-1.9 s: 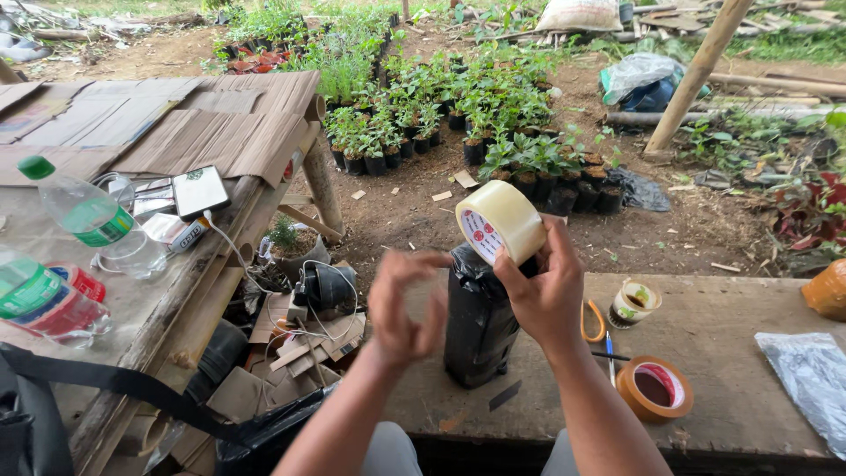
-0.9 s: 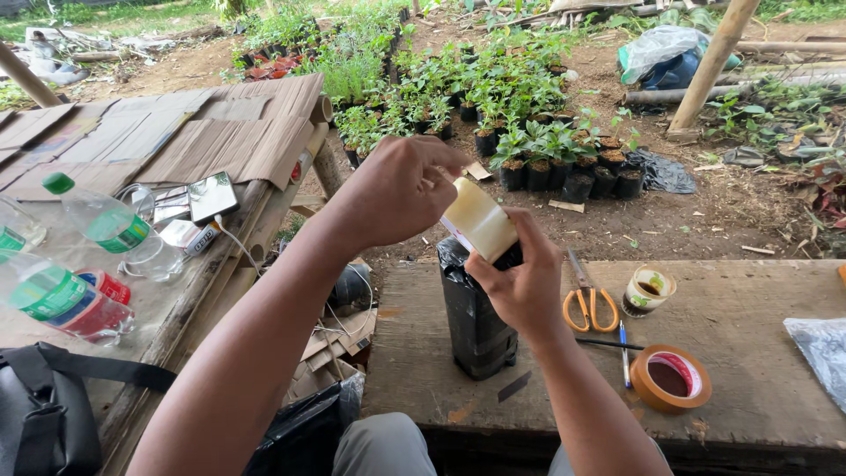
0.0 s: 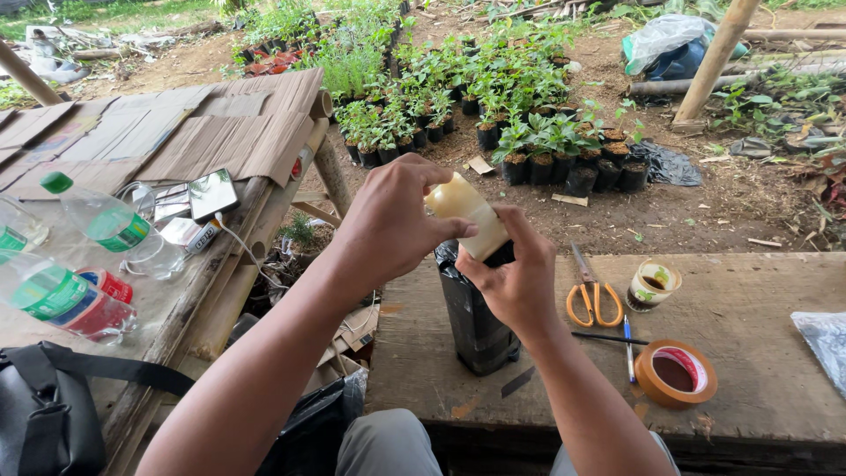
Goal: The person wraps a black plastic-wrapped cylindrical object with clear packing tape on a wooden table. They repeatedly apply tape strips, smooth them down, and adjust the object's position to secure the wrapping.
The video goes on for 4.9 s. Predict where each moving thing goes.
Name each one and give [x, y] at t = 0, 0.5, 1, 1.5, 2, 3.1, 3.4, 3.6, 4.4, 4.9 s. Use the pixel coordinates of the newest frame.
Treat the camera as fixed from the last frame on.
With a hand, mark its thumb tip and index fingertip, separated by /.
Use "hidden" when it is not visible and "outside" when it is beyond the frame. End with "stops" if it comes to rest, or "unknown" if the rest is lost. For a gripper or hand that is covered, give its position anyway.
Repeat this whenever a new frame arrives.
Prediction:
clear packing tape roll: [468, 217] [465, 219] [461, 222] [459, 222] [462, 223] [489, 218] [482, 216] [489, 206] [482, 212] [463, 217]
black plastic-wrapped package: [478, 312] [478, 312] [478, 312] [478, 312] [478, 312] [478, 312] [478, 312] [478, 312] [471, 300] [465, 302]
left hand: [471, 231]/[444, 176] [465, 236]/[442, 185] [463, 236]/[439, 181] [462, 233]/[438, 157] [432, 192]/[429, 151] [482, 188]/[465, 184] [461, 175]/[455, 176] [463, 199]/[466, 202] [461, 222]/[456, 233] [445, 263]/[423, 206]
right hand: [457, 248]/[479, 216] [451, 252]/[476, 220] [446, 254]/[471, 224] [446, 255]/[468, 226] [444, 253]/[469, 225] [460, 237]/[490, 219] [470, 238]/[496, 224] [459, 243]/[492, 221] [484, 233]/[513, 214] [495, 227]/[477, 210]

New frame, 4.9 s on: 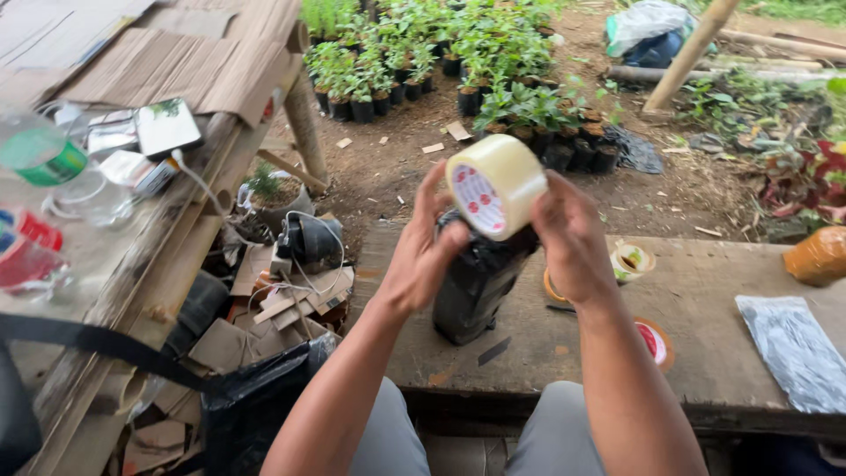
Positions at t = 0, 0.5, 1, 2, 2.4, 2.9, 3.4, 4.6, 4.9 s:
clear packing tape roll: [496, 186] [502, 181] [508, 184] [524, 288] [501, 301] [440, 263] [357, 255] [385, 281] [384, 287]
black plastic-wrapped package: [478, 278] [504, 281] [499, 286] [464, 273] [434, 259] [397, 270] [369, 285] [416, 293] [425, 297]
left hand: [467, 235]/[438, 168] [540, 247]/[448, 147] [520, 225]/[444, 144] [464, 294]/[485, 232] [481, 317]/[495, 251] [369, 286]/[403, 227] [312, 290]/[317, 240] [323, 282]/[323, 260] [329, 274]/[333, 271]
right hand: [537, 202]/[508, 180] [537, 163]/[505, 163] [527, 143]/[501, 170] [538, 276]/[536, 299] [504, 278]/[499, 296] [451, 271]/[445, 247] [470, 273]/[446, 279] [394, 294]/[402, 280] [393, 302]/[397, 281]

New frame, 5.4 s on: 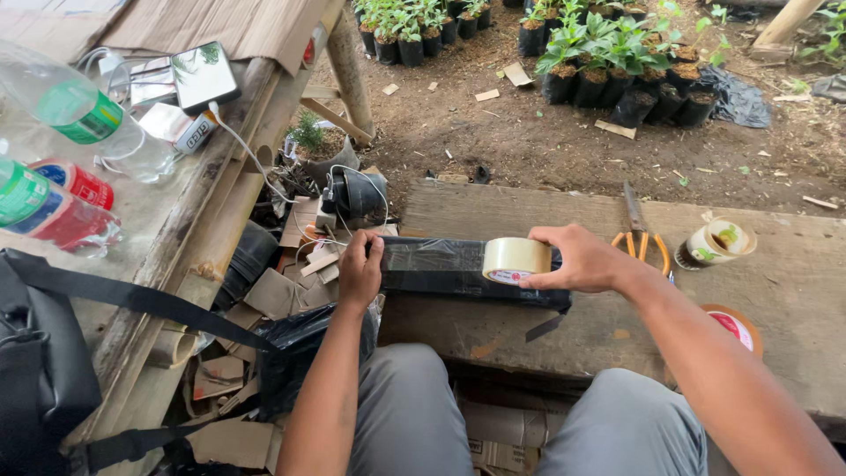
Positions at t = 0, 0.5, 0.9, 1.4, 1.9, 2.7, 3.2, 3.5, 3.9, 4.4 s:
clear packing tape roll: [517, 260] [593, 264] [605, 273] [597, 280] [592, 280] [664, 262] [619, 226] [580, 200] [579, 205] [643, 293]
black plastic-wrapped package: [469, 270] [471, 269] [475, 269] [475, 268] [476, 267] [505, 241] [554, 309] [546, 309] [540, 312] [528, 292]
left hand: [380, 238]/[379, 242] [380, 239]/[377, 243] [382, 238]/[377, 242] [384, 239]/[374, 218] [556, 302]/[494, 231] [616, 330]/[648, 181] [550, 301]/[566, 128] [570, 302]/[522, 121] [555, 265]/[519, 154] [553, 267]/[531, 152]
right hand: [521, 287]/[530, 255] [592, 262]/[608, 266] [601, 262]/[615, 276] [594, 263]/[609, 278] [589, 266]/[602, 279] [679, 253]/[660, 259] [661, 152]/[603, 196] [621, 147]/[572, 172] [615, 173]/[559, 161] [673, 256]/[627, 260]

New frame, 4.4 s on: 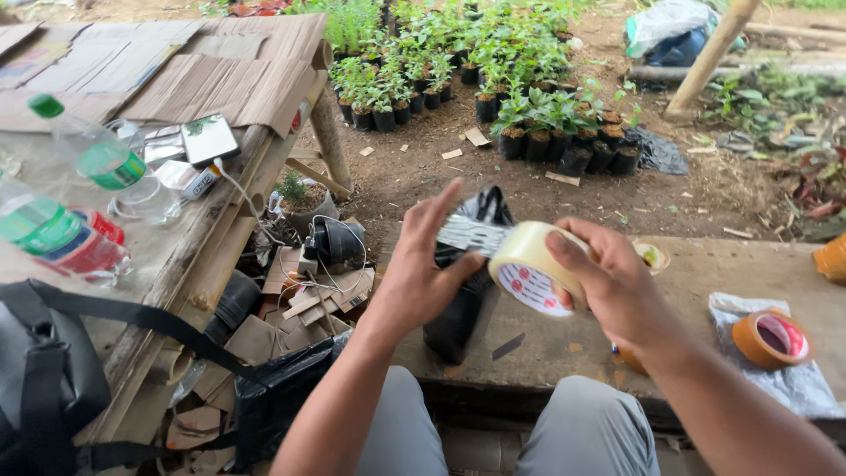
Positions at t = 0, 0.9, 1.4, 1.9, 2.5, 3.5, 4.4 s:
clear packing tape roll: [539, 268] [570, 309] [551, 331] [493, 292] [357, 255] [384, 280] [479, 273]
black plastic-wrapped package: [465, 280] [480, 283] [474, 281] [417, 269] [411, 278] [449, 295] [448, 299]
left hand: [482, 260]/[459, 178] [474, 305]/[501, 252] [468, 308]/[495, 253] [432, 309]/[460, 256] [369, 296]/[322, 245] [385, 314]/[351, 269] [363, 278]/[363, 283]
right hand: [549, 236]/[531, 250] [584, 287]/[581, 311] [560, 311]/[560, 331] [526, 259]/[496, 271] [499, 262]/[510, 249] [399, 295]/[404, 260] [477, 291]/[487, 272]

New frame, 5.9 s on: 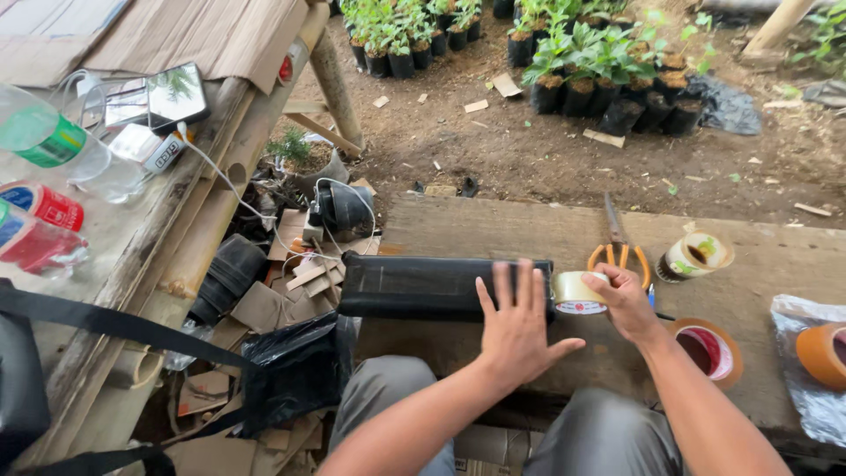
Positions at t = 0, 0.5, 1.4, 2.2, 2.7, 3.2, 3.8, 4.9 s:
clear packing tape roll: [580, 292] [587, 275] [591, 286] [592, 284] [588, 286] [577, 212] [344, 227] [278, 234]
black plastic-wrapped package: [444, 288] [438, 288] [436, 292] [436, 292] [436, 292] [436, 292] [443, 291] [424, 266]
small dark cutter blade: [524, 340] [524, 340] hidden [566, 306] [559, 332] [572, 361] stops
left hand: [578, 344]/[528, 269] [553, 274]/[564, 242] [555, 286]/[583, 279] [562, 284]/[579, 274] [555, 289]/[577, 276] [562, 242]/[565, 218] [366, 247]/[349, 232] [293, 278]/[260, 248]
right hand: [587, 277]/[591, 286] [592, 294]/[594, 262] [520, 385]/[509, 346] [570, 316]/[573, 307] [567, 343]/[573, 341] [566, 305]/[583, 290] [523, 282]/[537, 303] [426, 287]/[468, 183]

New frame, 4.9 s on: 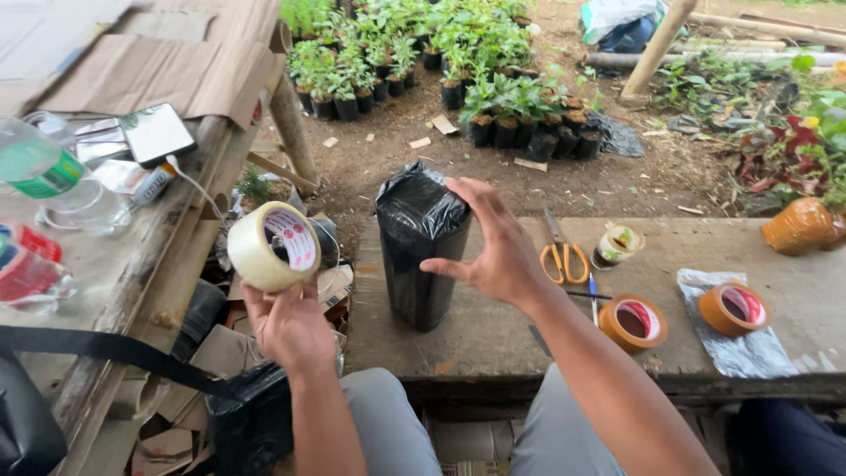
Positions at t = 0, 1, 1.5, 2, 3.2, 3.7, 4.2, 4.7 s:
clear packing tape roll: [274, 246] [460, 355] [476, 345] [458, 257] [470, 251] [463, 268] [446, 259] [342, 247]
black plastic-wrapped package: [423, 247] [405, 258] [405, 258] [405, 258] [449, 258] [449, 248] [406, 248] [352, 276]
left hand: [292, 285]/[255, 261] [416, 313]/[393, 264] [348, 218]/[313, 190] [345, 154]/[312, 137] [449, 282]/[468, 205] [422, 267]/[447, 209] [383, 269]/[433, 217] [304, 275]/[315, 215]
right hand: [424, 268]/[450, 178] [455, 400]/[473, 358] [466, 386]/[474, 342] [463, 246]/[458, 259] [494, 249]/[487, 238] [484, 267]/[478, 273] [472, 243]/[458, 245] [443, 246]/[443, 238]

